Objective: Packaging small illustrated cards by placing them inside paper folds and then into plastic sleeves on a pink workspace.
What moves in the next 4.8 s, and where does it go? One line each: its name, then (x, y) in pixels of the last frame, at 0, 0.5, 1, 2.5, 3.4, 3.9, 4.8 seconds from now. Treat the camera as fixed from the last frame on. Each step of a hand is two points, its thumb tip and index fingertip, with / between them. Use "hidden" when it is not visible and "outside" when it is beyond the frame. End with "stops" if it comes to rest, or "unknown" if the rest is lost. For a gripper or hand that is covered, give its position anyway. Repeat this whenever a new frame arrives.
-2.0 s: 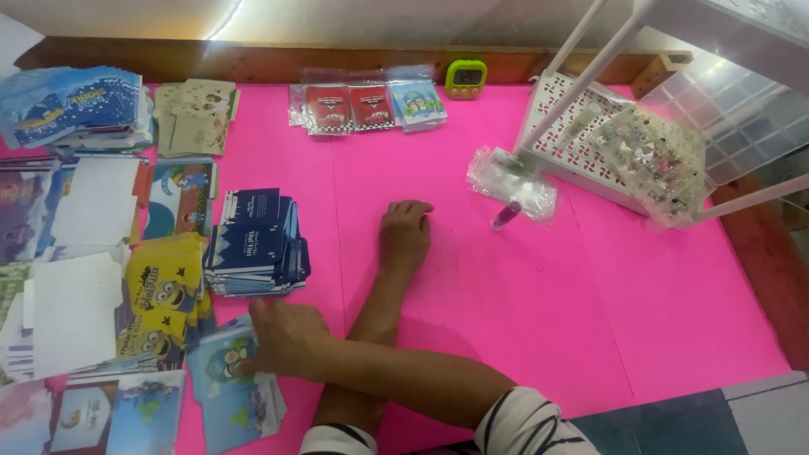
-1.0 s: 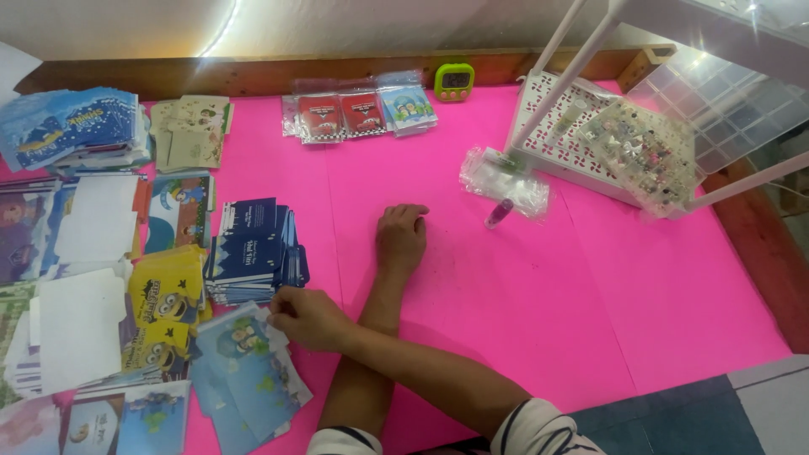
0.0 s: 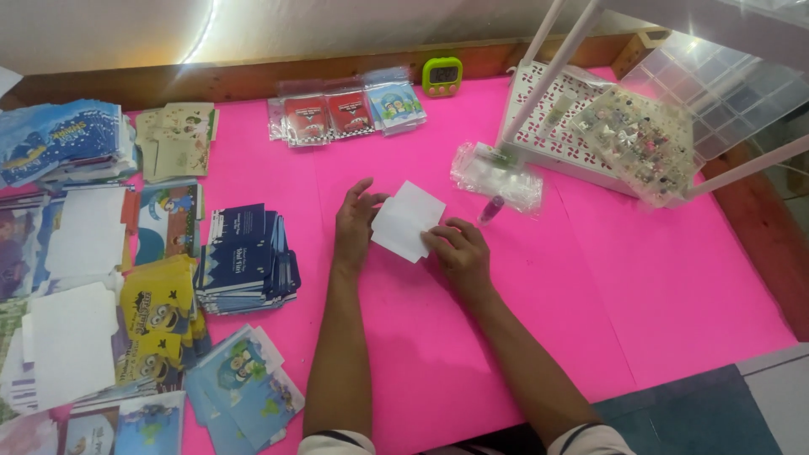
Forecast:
purple glue stick: (490, 209) (490, 209) (492, 212) (404, 231) (418, 240) (476, 218) (447, 228)
left hand: (368, 190)/(373, 180) (384, 213)/(380, 186) (392, 216)/(394, 198) (378, 210)/(390, 196) (389, 217)/(396, 202) stops
right hand: (425, 242)/(424, 236) (445, 238)/(439, 235) (475, 224)/(502, 207) (402, 240)/(414, 221) (418, 250)/(421, 227) (463, 220)/(493, 203) (446, 236)/(454, 212)

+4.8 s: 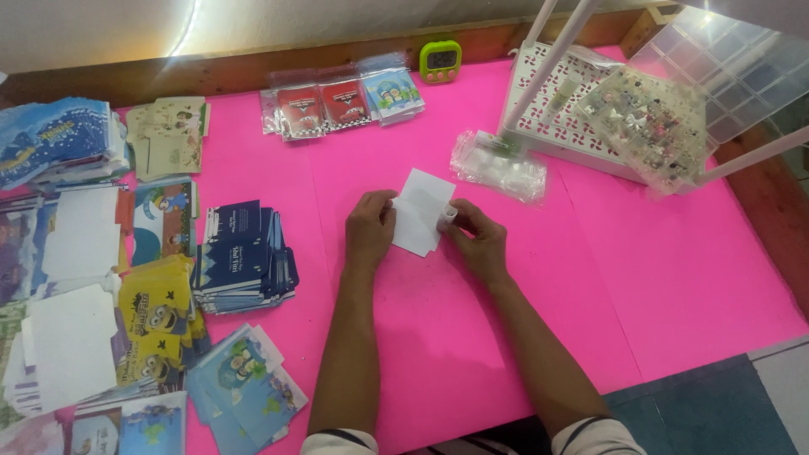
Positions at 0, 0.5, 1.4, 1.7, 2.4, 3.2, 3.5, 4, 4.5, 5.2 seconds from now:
purple glue stick: (446, 220) (439, 236) (491, 213) (485, 210) stops
left hand: (388, 212)/(393, 196) (389, 211)/(394, 196) (435, 222)/(427, 199) (388, 207)/(382, 195) (372, 202)/(379, 195) (409, 236)/(395, 190) (401, 232)/(394, 190) (390, 227)/(404, 217) (408, 231)/(404, 214) (425, 242)/(404, 213)
right hand: (445, 228)/(453, 203) (434, 245)/(442, 224) (477, 221)/(495, 208) (476, 221)/(491, 205) (399, 256)/(415, 224) (420, 234)/(418, 227) (419, 234)/(417, 228) (435, 245)/(440, 243) (430, 260)/(431, 253) (439, 257)/(442, 249)

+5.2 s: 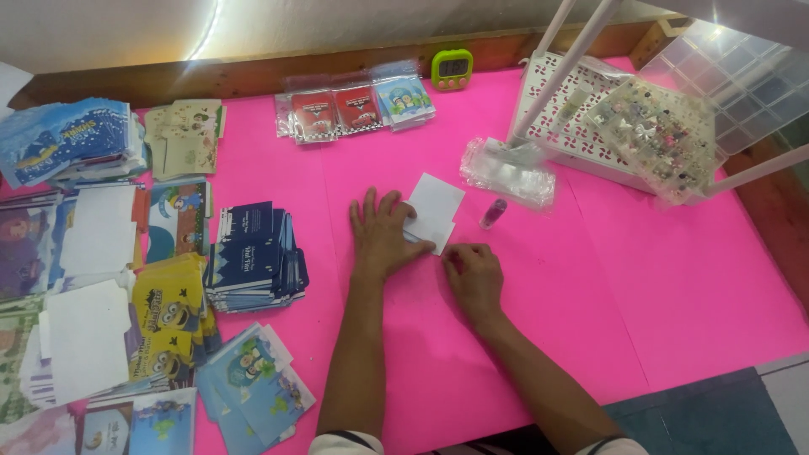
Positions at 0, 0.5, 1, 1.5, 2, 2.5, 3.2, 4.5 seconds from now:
left hand: (433, 247)/(413, 218) (432, 247)/(412, 217) (432, 248)/(414, 217) (431, 249)/(414, 216) (419, 212)/(403, 198) (420, 201)/(408, 190) (409, 204)/(400, 188) (419, 207)/(405, 183)
right hand: (446, 262)/(449, 255) (446, 260)/(441, 256) (438, 248)/(441, 241) (440, 248)/(444, 233) (437, 246)/(434, 239) (435, 250)/(429, 241) (430, 253)/(425, 245) (425, 262)/(430, 249)

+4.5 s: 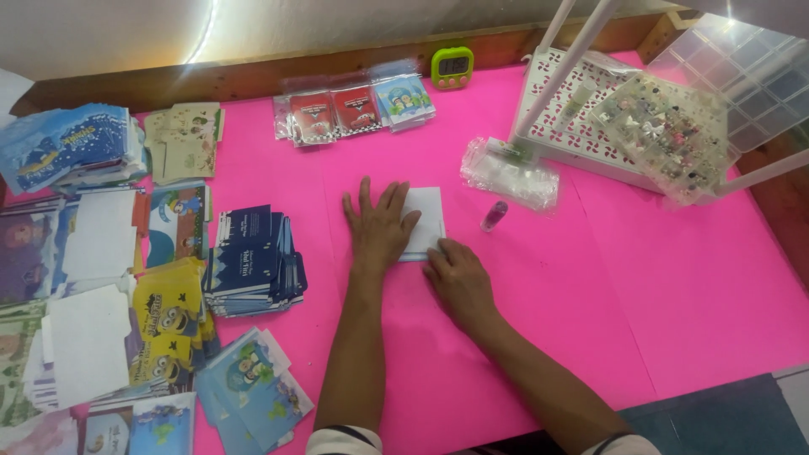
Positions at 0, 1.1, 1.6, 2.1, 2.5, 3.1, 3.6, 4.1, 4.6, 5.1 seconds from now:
light blue illustrated paper envelope: (420, 224) (422, 242) (423, 241) (422, 240) (424, 198) (427, 210) stops
purple glue stick: (494, 216) (494, 216) (494, 216) (494, 216) (494, 216) (534, 207) stops
clear plastic sleeve: hidden hidden hidden hidden hidden hidden hidden hidden (497, 170) (449, 176)
left hand: (419, 210)/(405, 185) (410, 234)/(414, 189) (423, 229)/(416, 219) (419, 226)/(421, 212) (411, 201)/(412, 204) (410, 216)/(414, 216) stops
right hand: (426, 265)/(431, 252) (448, 264)/(443, 252) (444, 268)/(440, 259) (442, 257)/(445, 252) (489, 230)/(532, 214) (518, 213)/(539, 201) (519, 223)/(561, 192) (466, 196)/(475, 172) (483, 181)/(485, 161) (449, 192)/(444, 187)

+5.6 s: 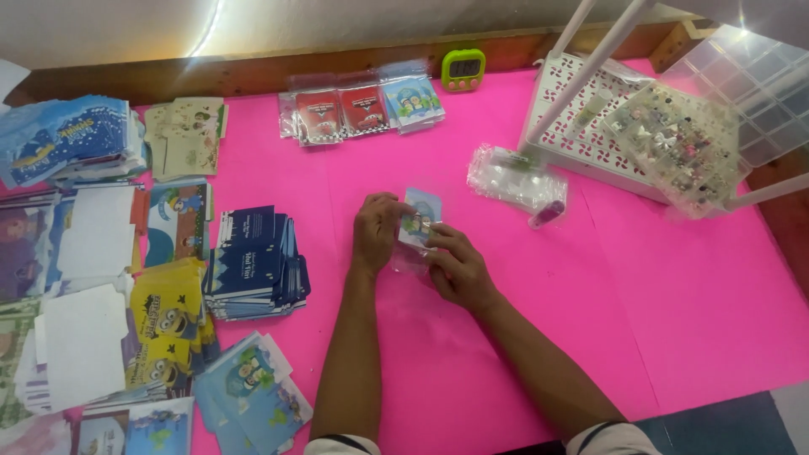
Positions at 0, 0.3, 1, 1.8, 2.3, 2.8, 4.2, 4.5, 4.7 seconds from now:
light blue illustrated paper envelope: (418, 219) (421, 221) (433, 223) (418, 254) (418, 252) (419, 248) (422, 222) (411, 198) (406, 191)
clear plastic sleeve: (413, 250) (421, 236) (457, 218) (417, 226) (425, 261) (424, 257) (430, 249) (442, 259) (449, 264)
left hand: (394, 204)/(413, 212) (411, 210)/(409, 212) (430, 222)/(423, 222) (417, 243)/(413, 243) (422, 244)/(414, 242) (425, 242)/(414, 241) (418, 217)/(410, 220) (394, 206)/(393, 189) (392, 210)/(358, 166)
right hand: (431, 258)/(426, 260) (455, 228)/(462, 203) (460, 212)/(469, 215) (472, 202)/(437, 231) (434, 235)/(428, 223) (438, 222)/(432, 232) (435, 237)/(432, 221) (435, 236)/(432, 230) (435, 234)/(435, 229)

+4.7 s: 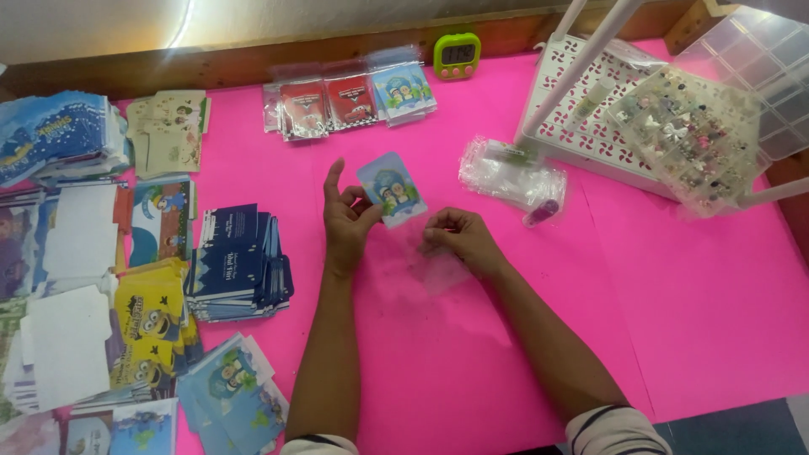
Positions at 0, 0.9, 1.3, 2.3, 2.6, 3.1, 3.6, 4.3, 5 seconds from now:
light blue illustrated paper envelope: (392, 190) (391, 201) (397, 206) (399, 210) (399, 214) (402, 221) (399, 228) (398, 231) (392, 226)
left hand: (377, 209)/(340, 164) (381, 216)/(381, 196) (388, 219)/(386, 196) (394, 216)/(383, 179) (401, 216)/(388, 181) (404, 220)/(389, 215) (408, 224)/(403, 219) (402, 214)/(397, 208) (397, 219)/(394, 210)

